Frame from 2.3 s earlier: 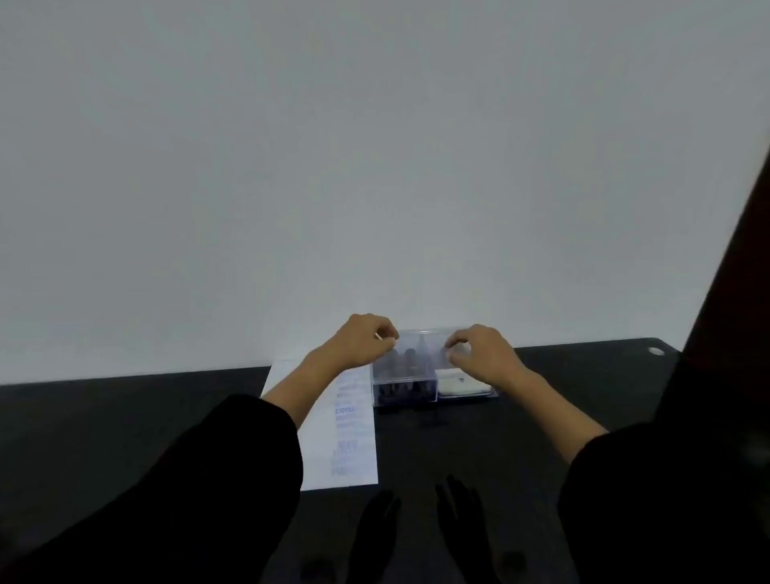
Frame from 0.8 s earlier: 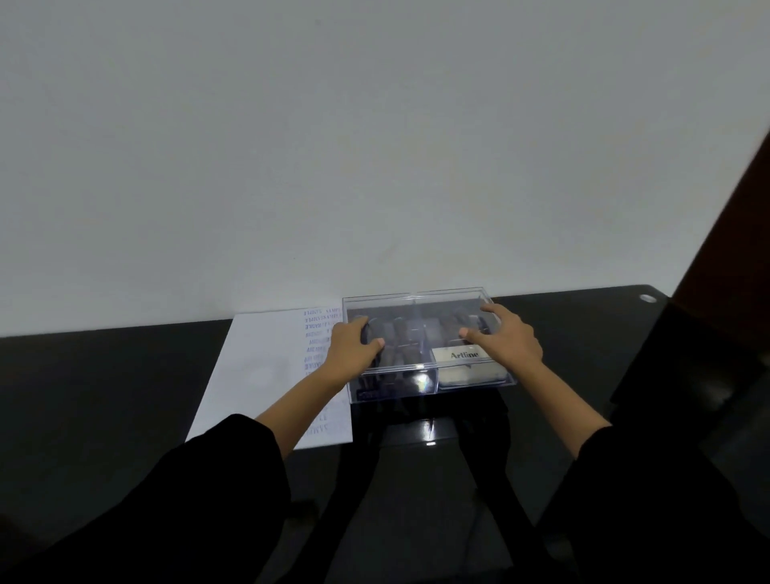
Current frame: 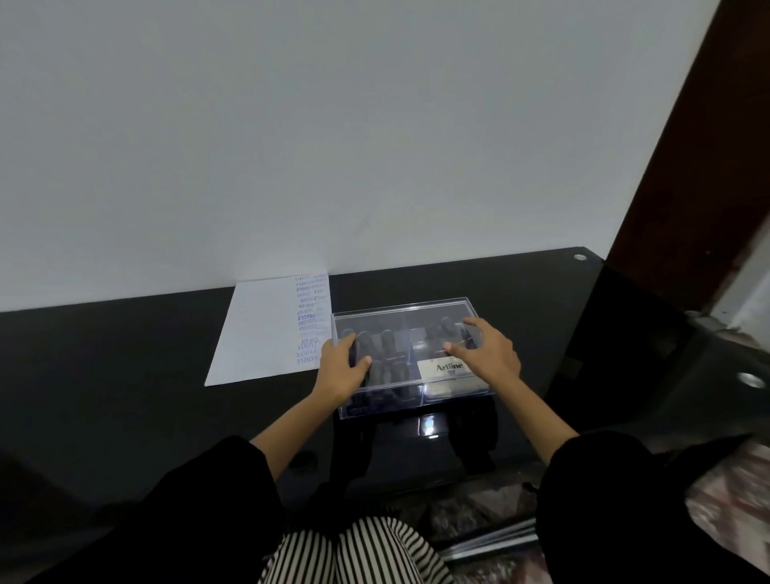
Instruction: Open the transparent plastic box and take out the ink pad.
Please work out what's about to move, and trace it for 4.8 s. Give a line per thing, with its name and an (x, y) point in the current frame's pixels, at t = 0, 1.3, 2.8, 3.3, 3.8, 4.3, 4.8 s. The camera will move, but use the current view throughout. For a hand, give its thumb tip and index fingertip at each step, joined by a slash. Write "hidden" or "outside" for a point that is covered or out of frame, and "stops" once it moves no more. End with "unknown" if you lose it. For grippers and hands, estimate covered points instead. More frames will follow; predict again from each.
transparent plastic lid: (408, 342) (397, 264) (391, 305) (391, 305) stops
left hand: (369, 357)/(355, 331) (358, 269)/(343, 251) (362, 309)/(352, 305) (361, 304)/(354, 297) (299, 282)/(303, 279) (241, 302)/(244, 300) (236, 312)/(225, 315)
right hand: (445, 342)/(463, 320) (436, 264)/(452, 249) (421, 302)/(436, 285) (427, 300)/(439, 286) (369, 281)/(374, 264) (313, 303)/(323, 294) (316, 308)/(318, 305)

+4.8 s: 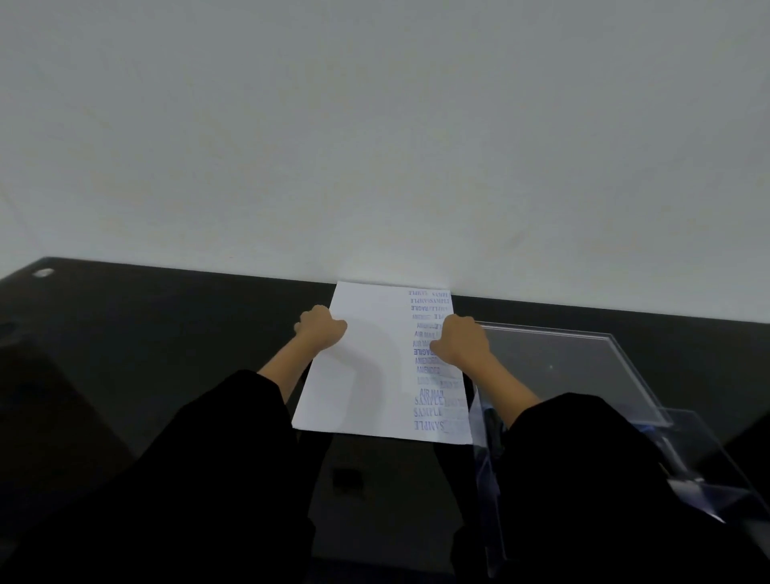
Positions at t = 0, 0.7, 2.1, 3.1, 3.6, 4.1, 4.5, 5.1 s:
white paper with blue stamp marks: (387, 359) (381, 348) (360, 521) (357, 512) stops
Artline ink pad with white lid: (688, 549) (688, 549) (688, 549) (688, 549) (697, 563) (686, 557) (672, 549) (686, 544)
left hand: (336, 323)/(321, 322) (333, 306)/(332, 291) (270, 462)/(279, 447) (652, 489)/(646, 447) (690, 555)/(645, 471) (693, 554)/(643, 477) (664, 574)/(640, 469) (669, 578)/(643, 465)
right hand: (437, 341)/(448, 341) (428, 338)/(444, 329) (454, 460)/(451, 423) (718, 515)/(708, 474) (732, 556)/(723, 519) (713, 526)/(705, 504) (680, 536)/(678, 503) (697, 539)/(705, 490)

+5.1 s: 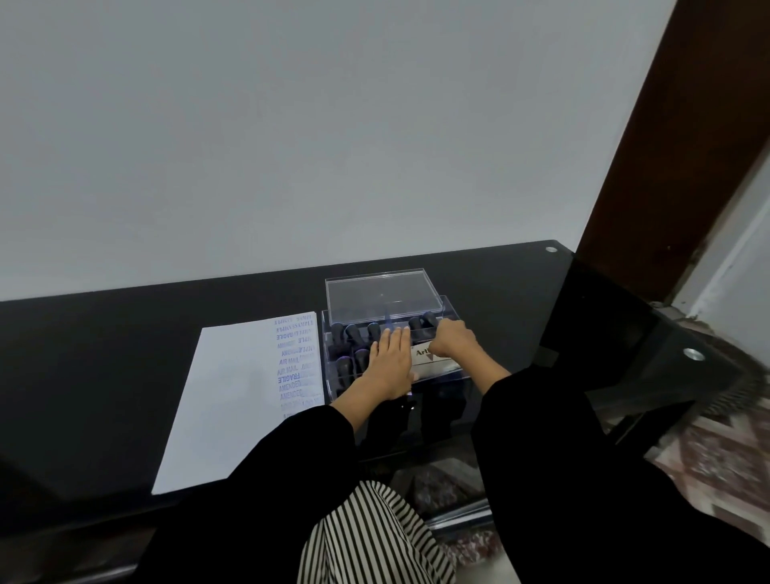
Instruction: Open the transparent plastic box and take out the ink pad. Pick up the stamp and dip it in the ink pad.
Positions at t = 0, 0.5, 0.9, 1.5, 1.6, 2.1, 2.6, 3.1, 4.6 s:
Artline ink pad with white lid: (432, 358) (429, 352) (431, 338) (434, 370) (431, 380) (411, 413) (404, 417) (400, 409) (394, 406)
left hand: (417, 371)/(404, 324) (417, 373)/(404, 324) (432, 367)/(406, 314) (431, 403)/(426, 345) (427, 413)/(422, 355) (411, 449)/(402, 386) (401, 413)/(401, 393) (370, 374)/(376, 361) (400, 324)/(398, 315)
right hand: (433, 352)/(444, 331) (442, 339)/(442, 327) (444, 329)/(441, 314) (436, 372)/(438, 346) (433, 401)/(436, 360) (414, 442)/(420, 384) (418, 400)/(420, 389) (428, 363)/(431, 358) (437, 311)/(433, 308)

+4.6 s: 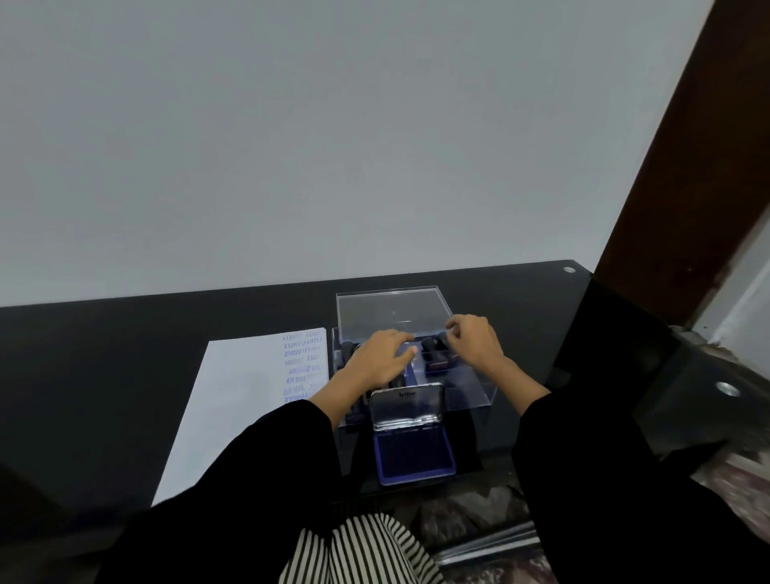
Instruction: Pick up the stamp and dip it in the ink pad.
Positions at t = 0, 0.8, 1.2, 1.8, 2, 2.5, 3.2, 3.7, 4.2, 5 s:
black stamp with blue top: hidden (441, 339) (440, 328) (437, 331) (433, 379) (418, 426) (410, 440) (405, 439) stops
left hand: (414, 346)/(412, 336) (413, 351)/(412, 334) (411, 347)/(410, 328) (392, 357)/(393, 331) (375, 404)/(377, 373) (372, 490)/(360, 438) (368, 489)/(366, 439) (374, 491)/(365, 440) stops
right hand: (453, 334)/(449, 330) (441, 337)/(449, 328) (439, 332)/(446, 323) (431, 330)/(433, 313) (424, 383)/(427, 366) (404, 435)/(415, 418) (411, 441)/(405, 417) (409, 445)/(403, 422) stops

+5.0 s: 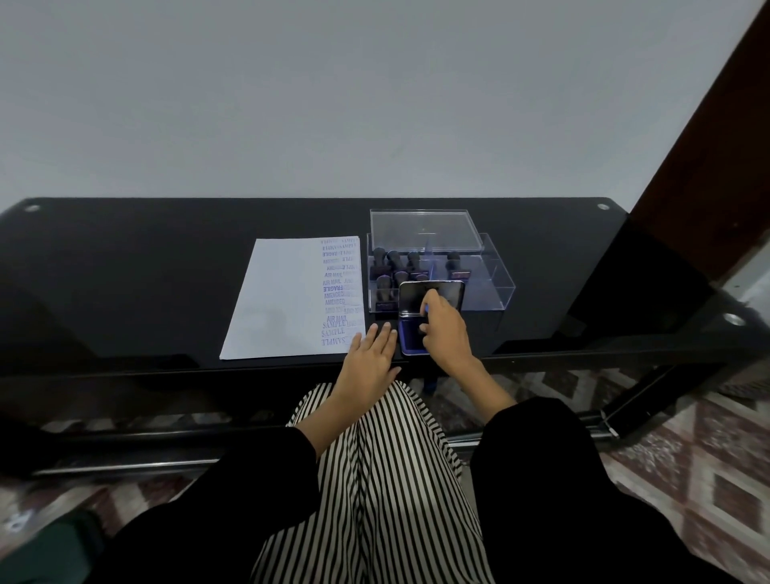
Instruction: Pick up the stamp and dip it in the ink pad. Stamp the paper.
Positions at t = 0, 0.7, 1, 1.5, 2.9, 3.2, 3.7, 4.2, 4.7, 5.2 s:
black stamp with blue top: (425, 323) (425, 322) (425, 325) (424, 325) (313, 214) (308, 221) (309, 229) (305, 233) stops
left hand: (399, 359)/(394, 321) (399, 361)/(394, 322) (399, 360)/(393, 322) (398, 360)/(394, 320) (295, 242)/(289, 226) (298, 253)/(289, 238) stops
right hand: (429, 327)/(424, 312) (429, 324)/(424, 309) (432, 328)/(425, 314) (432, 329)/(424, 319) (304, 220)/(307, 211) (300, 226)/(303, 218) (301, 231)/(305, 222) stops

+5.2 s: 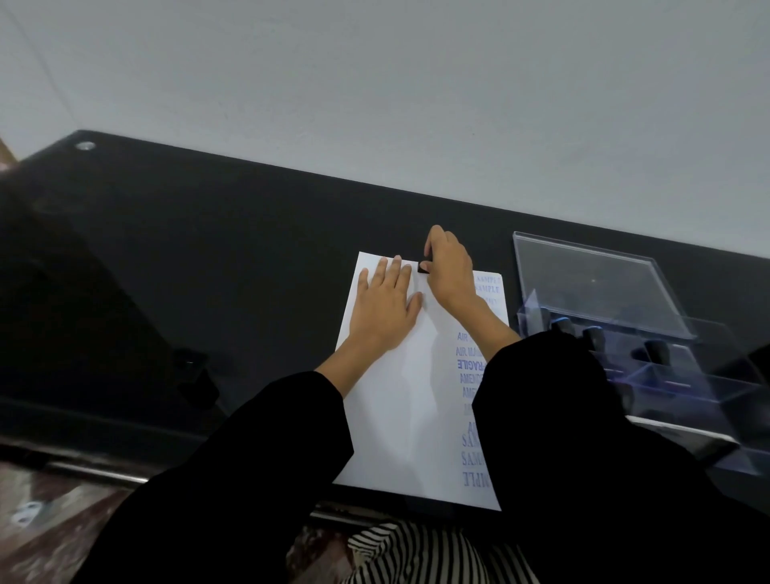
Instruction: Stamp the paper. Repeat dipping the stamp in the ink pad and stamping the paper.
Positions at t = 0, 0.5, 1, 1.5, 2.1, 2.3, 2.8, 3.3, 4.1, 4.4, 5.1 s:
black stamp with blue top: (426, 259) (426, 259) (427, 258) (427, 258) (428, 259) (428, 259) (474, 221) (629, 265) (720, 351) (708, 352) (683, 354)
left hand: (421, 289)/(407, 256) (422, 290)/(408, 257) (422, 289)/(408, 258) (422, 289)/(408, 258) (421, 289)/(407, 258) (421, 289)/(409, 258) (417, 285)/(406, 263) (552, 307)/(554, 279) (678, 371)/(668, 320) (678, 368)/(665, 321) (676, 366)/(659, 321)
right hand: (424, 253)/(431, 249) (424, 253)/(430, 249) (424, 251)/(431, 247) (425, 250)/(431, 245) (426, 250)/(432, 246) (424, 250)/(431, 246) (470, 220)/(475, 215) (615, 262)/(632, 249) (718, 359)/(728, 337) (728, 351)/(724, 323) (704, 346)/(701, 329)

